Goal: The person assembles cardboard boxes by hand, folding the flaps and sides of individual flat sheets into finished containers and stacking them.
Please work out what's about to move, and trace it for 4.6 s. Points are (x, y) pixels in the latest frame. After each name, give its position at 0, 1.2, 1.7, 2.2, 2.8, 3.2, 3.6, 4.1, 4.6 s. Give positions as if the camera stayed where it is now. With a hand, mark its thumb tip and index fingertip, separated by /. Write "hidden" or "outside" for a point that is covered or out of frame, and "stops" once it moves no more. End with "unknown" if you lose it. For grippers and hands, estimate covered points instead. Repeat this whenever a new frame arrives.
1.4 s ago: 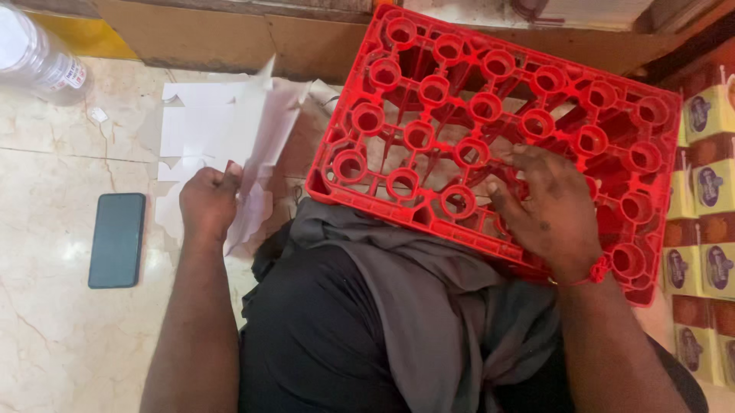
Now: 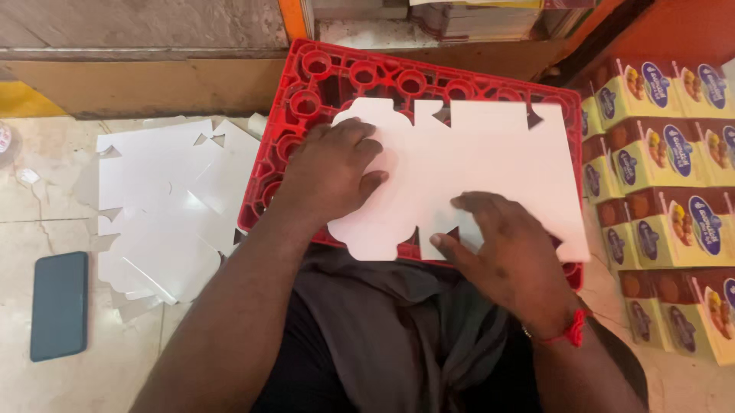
white die-cut cardboard box sheet with maroon and yellow flaps: (459, 178) (459, 147) (462, 135) (458, 130) (468, 133) (504, 173) (535, 180) (536, 183) (535, 172)
left hand: (388, 174)/(379, 147) (434, 241)/(421, 234) (434, 227)/(413, 172) (433, 224)/(421, 161) (406, 215)/(412, 159) (428, 184)/(427, 171) (434, 223)/(426, 203) (436, 193)/(425, 189) (427, 180)/(419, 169)
right hand: (442, 240)/(462, 200) (480, 267)/(480, 234) (474, 234)/(481, 221) (424, 289)/(452, 218) (475, 283)/(494, 233) (488, 286)/(476, 251) (465, 242)/(469, 200) (478, 203)/(482, 193) (427, 228)/(437, 180)

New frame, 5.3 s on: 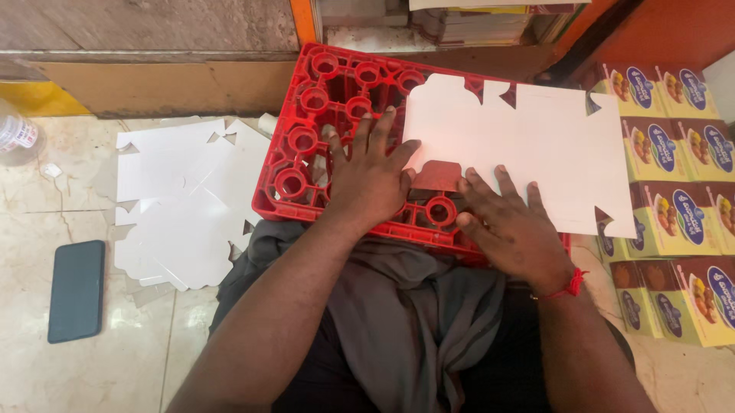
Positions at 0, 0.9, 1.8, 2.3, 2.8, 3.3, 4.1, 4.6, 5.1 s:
white die-cut cardboard box sheet with maroon and yellow flaps: (517, 156) (508, 154) (494, 173) (494, 170) (488, 166) (474, 167) (438, 162) (437, 160) (432, 157)
left hand: (411, 175)/(412, 141) (428, 224)/(413, 186) (451, 228)/(440, 196) (451, 246)/(438, 192) (453, 257)/(438, 183) (451, 246)/(435, 188) (437, 211)/(444, 174) (449, 223)/(442, 165) (452, 245)/(439, 171)
right hand: (459, 220)/(464, 180) (457, 227)/(466, 182) (475, 205)/(485, 197) (453, 224)/(458, 192) (448, 243)/(461, 193) (462, 243)/(480, 196) (483, 227)/(484, 214) (477, 196)/(480, 187) (432, 252)/(437, 201)

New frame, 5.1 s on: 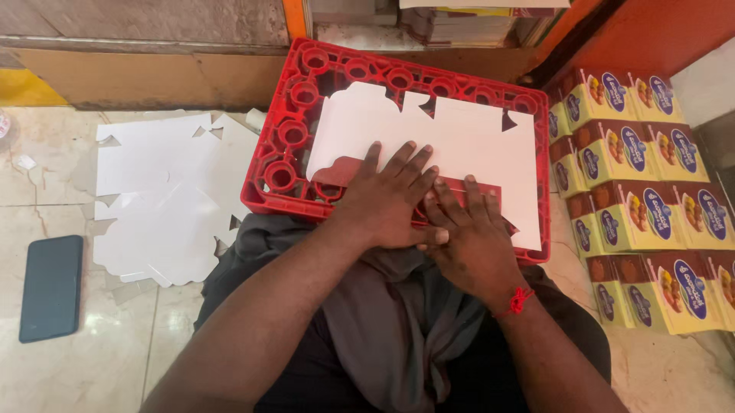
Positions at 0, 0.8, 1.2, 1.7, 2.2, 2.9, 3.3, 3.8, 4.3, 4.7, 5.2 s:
white die-cut cardboard box sheet with maroon and yellow flaps: (425, 151) (431, 147) (409, 136) (404, 135) (406, 139) (405, 137) (408, 148) (408, 153) (438, 131) (469, 145) (450, 226)
left hand: (444, 239)/(431, 166) (446, 217)/(427, 161) (462, 238)/(457, 196) (462, 239)/(455, 191) (465, 248)/(449, 202) (458, 232)/(453, 195) (471, 225)/(474, 217) (484, 227)/(464, 223) (477, 204)/(446, 172) (471, 221)/(444, 143) (388, 214)/(413, 165)
right hand: (424, 246)/(429, 195) (472, 238)/(492, 192) (480, 246)/(511, 184) (497, 239)/(492, 214) (492, 211)/(511, 195) (498, 228)/(497, 203) (509, 212)/(515, 219) (497, 224)/(506, 217) (518, 225)/(538, 232) (457, 283)/(478, 267) (544, 217)/(559, 196)

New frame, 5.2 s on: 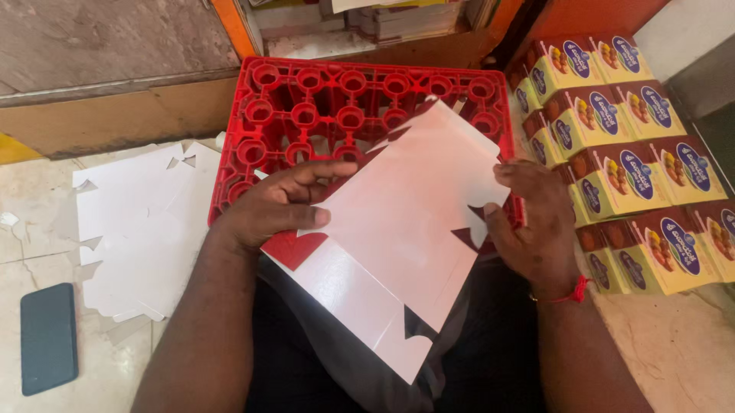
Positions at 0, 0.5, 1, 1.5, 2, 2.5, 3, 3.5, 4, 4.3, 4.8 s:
white die-cut cardboard box sheet with maroon and yellow flaps: (396, 224) (380, 175) (339, 161) (337, 161) (334, 166) (341, 167) (343, 167) stops
left hand: (328, 220)/(354, 169) (251, 132)/(246, 124) (409, 230)/(411, 194) (403, 201)/(404, 195) (415, 180)/(401, 175) (405, 185)/(394, 153) (373, 185)/(369, 147) stops
right hand: (490, 203)/(499, 180) (451, 213)/(461, 183) (433, 230)/(434, 192) (446, 207)/(450, 189) (435, 200)/(437, 189) (381, 253)/(411, 191) (392, 258)/(404, 184) (370, 258)/(388, 180) (403, 228)/(423, 185) (372, 239)/(381, 184) (418, 226)/(431, 187)

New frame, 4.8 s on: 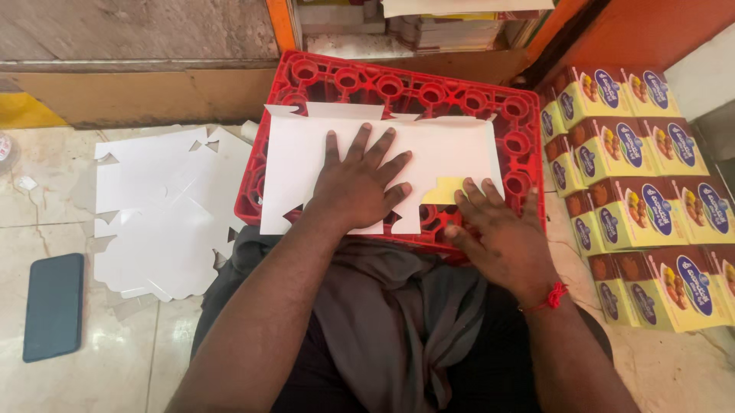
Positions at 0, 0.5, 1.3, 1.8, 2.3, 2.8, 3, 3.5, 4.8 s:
white die-cut cardboard box sheet with maroon and yellow flaps: (381, 170) (380, 168) (382, 168) (382, 168) (386, 164) (385, 168) (387, 167) (391, 168) (413, 170)
left hand: (407, 190)/(406, 153) (407, 189)/(406, 153) (410, 189)/(406, 151) (410, 190)/(407, 153) (412, 193)/(405, 167) (415, 216)/(416, 211) (413, 197)/(415, 189) (415, 190)/(405, 152) (417, 211)/(424, 176)
right hand: (447, 234)/(462, 195) (413, 244)/(427, 196) (454, 228)/(463, 194) (401, 248)/(426, 196) (454, 220)/(467, 185) (448, 225)/(467, 187) (448, 225)/(467, 187) (417, 234)/(432, 188) (408, 268)/(423, 202)

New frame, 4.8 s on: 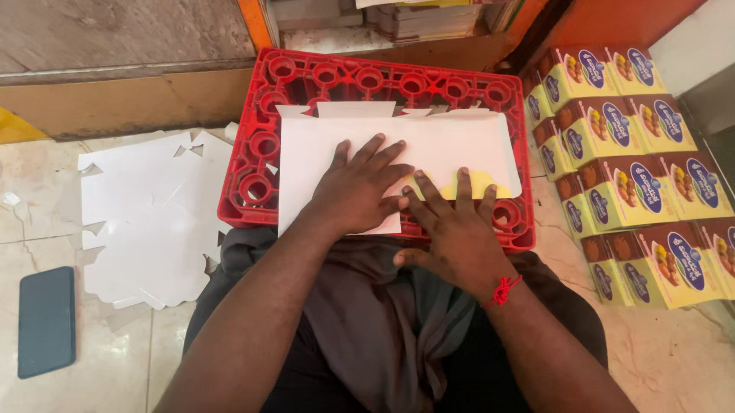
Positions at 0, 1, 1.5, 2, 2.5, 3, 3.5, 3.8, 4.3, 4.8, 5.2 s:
white die-cut cardboard box sheet with maroon and yellow flaps: (397, 164) (411, 165) (412, 164) (426, 154) (424, 152) (428, 145) (427, 151) (424, 151) (432, 154) (444, 154) (451, 158)
left hand: (404, 205)/(409, 170) (408, 239)/(410, 178) (402, 249)/(397, 187) (384, 217)/(383, 210) (384, 187)/(381, 174) (384, 188)/(379, 161) (389, 188)/(386, 159) (383, 187)/(373, 148) (369, 199)/(365, 153) (369, 210)/(367, 157) (354, 211)/(358, 203)
right hand: (395, 262)/(408, 196) (429, 242)/(432, 188) (421, 241)/(431, 184) (437, 221)/(441, 183) (429, 222)/(439, 181) (401, 227)/(436, 175) (382, 251)/(402, 196) (377, 245)/(394, 190) (361, 255)/(392, 198) (363, 266)/(386, 189) (379, 258)/(397, 191)

